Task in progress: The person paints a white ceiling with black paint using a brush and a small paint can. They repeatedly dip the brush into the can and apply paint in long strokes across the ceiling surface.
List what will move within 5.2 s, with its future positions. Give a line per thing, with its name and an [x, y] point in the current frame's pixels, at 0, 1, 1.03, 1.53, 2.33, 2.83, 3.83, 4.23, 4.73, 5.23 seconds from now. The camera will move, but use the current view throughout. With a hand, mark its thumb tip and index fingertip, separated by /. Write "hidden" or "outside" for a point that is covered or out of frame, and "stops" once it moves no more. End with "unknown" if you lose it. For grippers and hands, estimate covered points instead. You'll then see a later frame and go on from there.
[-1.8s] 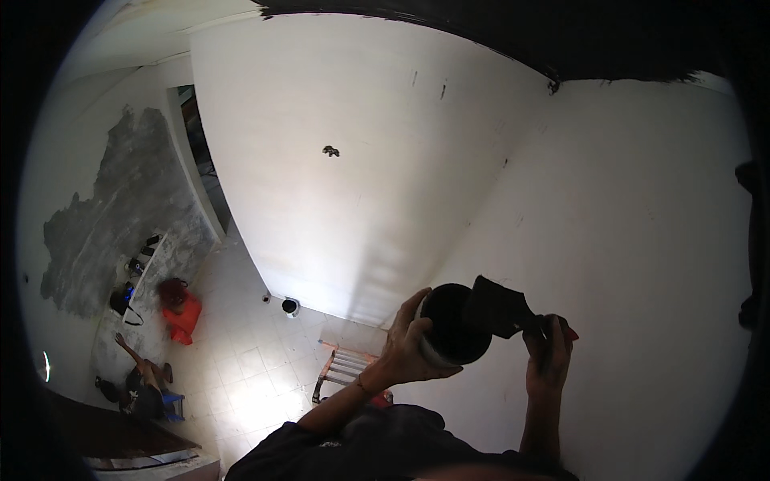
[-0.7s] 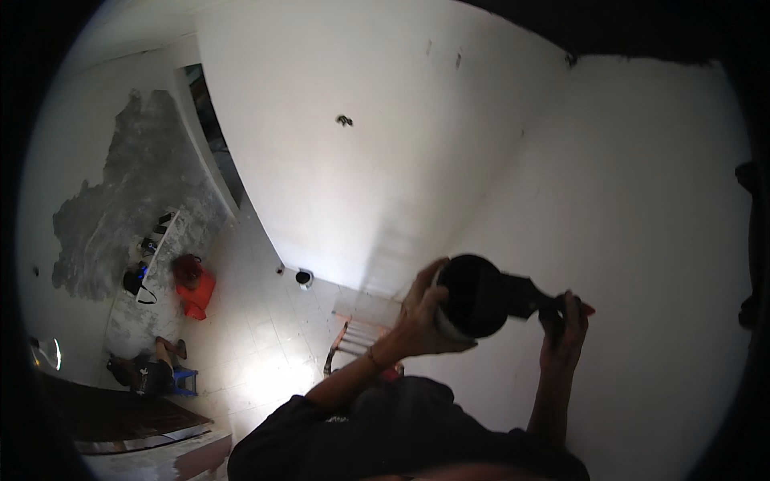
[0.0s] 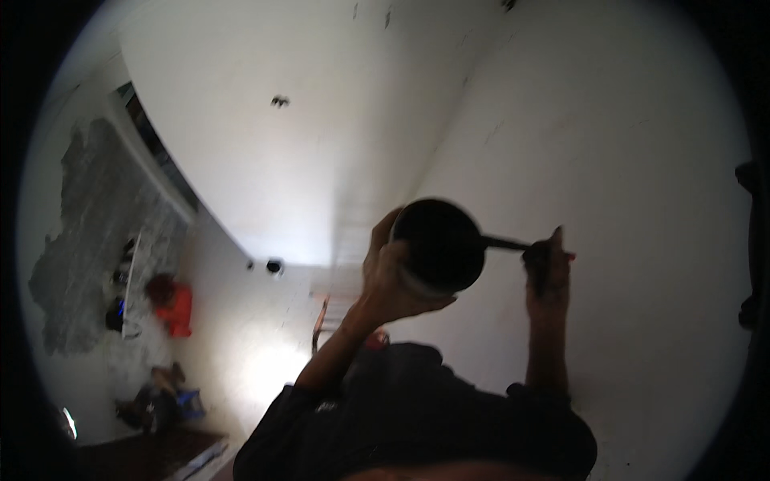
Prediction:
small can of black paint: [437, 248] [429, 251] [429, 250] [427, 250] [419, 249] [418, 254] [405, 254] [399, 256] [389, 253] [397, 252]
paintbrush with red handle: [508, 245] hidden hidden hidden hidden hidden [639, 13] hidden [660, 21] [632, 14]
left hand: [449, 294]/[412, 242] [439, 291]/[407, 238] [438, 290]/[406, 238] [438, 292]/[405, 241] [435, 292]/[393, 243] [434, 295]/[393, 247] [427, 294]/[382, 254] [419, 292]/[372, 253] [413, 289]/[360, 251] [419, 285]/[369, 248]

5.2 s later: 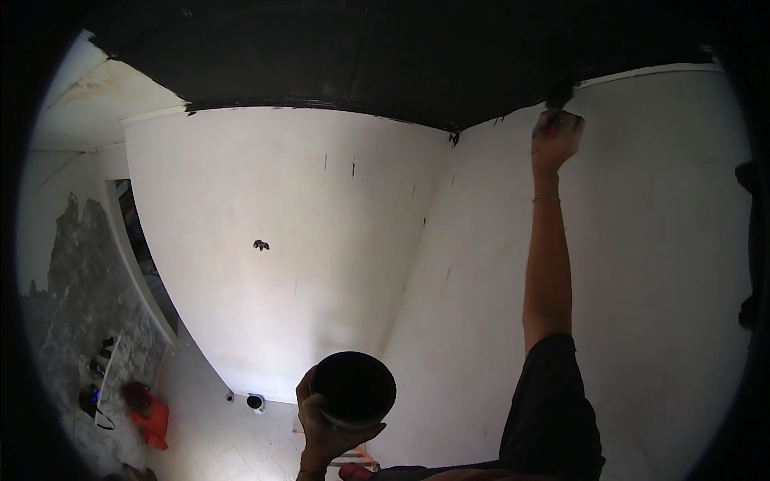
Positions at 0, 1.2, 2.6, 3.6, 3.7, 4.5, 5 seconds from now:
paintbrush with red handle: [556, 106] hidden [684, 85] [709, 85] [699, 74] [687, 84] [670, 84]
left hand: [379, 420]/[324, 387] [374, 417]/[320, 385] [379, 423]/[329, 382] [379, 428]/[328, 386] [378, 428]/[327, 386] [375, 433]/[319, 390] [368, 431]/[308, 395]
right hand: [551, 105]/[560, 109] [707, 77]/[714, 93] [684, 89]/[692, 96] [693, 79]/[703, 91] [685, 75]/[696, 84] [668, 82]/[676, 93] [649, 81]/[656, 91]

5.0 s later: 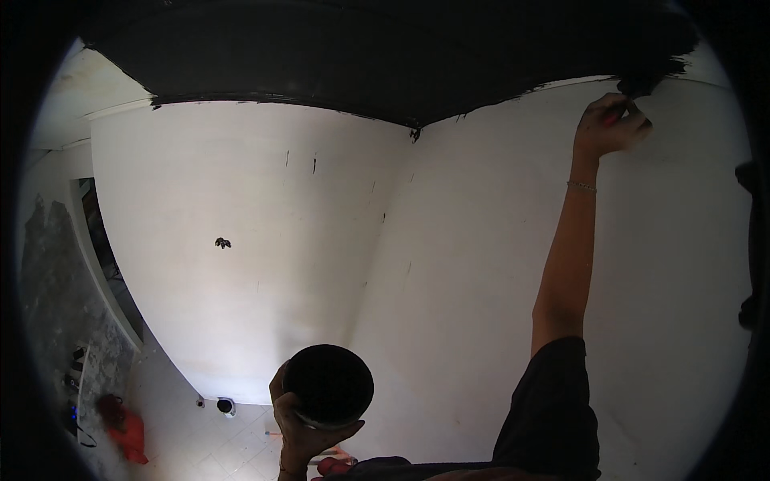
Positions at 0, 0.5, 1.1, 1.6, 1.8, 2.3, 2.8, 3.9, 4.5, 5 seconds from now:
small can of black paint: [328, 387] [329, 391] [318, 394] [322, 393] [320, 393] [316, 394] [315, 398] [304, 395] [325, 381] [350, 381]
paintbrush with red handle: [632, 95] [601, 97] [559, 94] [557, 95] [532, 100] [546, 100] [518, 107] [520, 99] [663, 101] [671, 81]
left hand: [358, 418]/[299, 388] [360, 424]/[298, 393] [350, 424]/[290, 395] [352, 422]/[294, 391] [351, 424]/[290, 394] [349, 426]/[287, 396] [347, 429]/[284, 398] [338, 424]/[277, 395] [355, 413]/[299, 374] [374, 417]/[321, 377]
right hand: [611, 92]/[617, 100] [586, 93]/[593, 100] [539, 98]/[552, 99] [545, 93]/[553, 97] [528, 100]/[536, 102] [534, 99]/[543, 105] [505, 107]/[514, 109] [508, 97]/[517, 103] [654, 95]/[658, 106] [663, 81]/[672, 90]

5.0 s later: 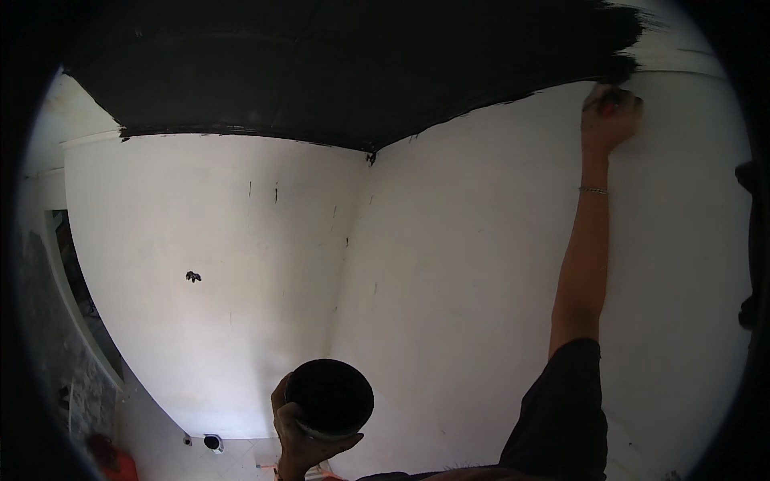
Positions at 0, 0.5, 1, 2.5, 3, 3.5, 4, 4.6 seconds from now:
small can of black paint: [330, 399] [323, 411] [320, 419] [318, 414] [322, 411] [325, 408] [324, 401] [340, 394]
paintbrush with red handle: [615, 82] [627, 81] [646, 84] [641, 73] [627, 75] [656, 79] [631, 74] [644, 70]
left hand: [358, 432]/[302, 397] [352, 446]/[292, 410] [351, 452]/[290, 419] [349, 447]/[287, 410] [351, 445]/[291, 406] [352, 442]/[295, 402] [353, 434]/[297, 397] [363, 428]/[310, 387]
right hand: [606, 84]/[617, 90] [623, 78]/[630, 82] [633, 78]/[641, 86] [627, 70]/[635, 77] [626, 78]/[636, 84] [643, 76]/[651, 84] [622, 68]/[629, 77] [631, 59]/[638, 70]

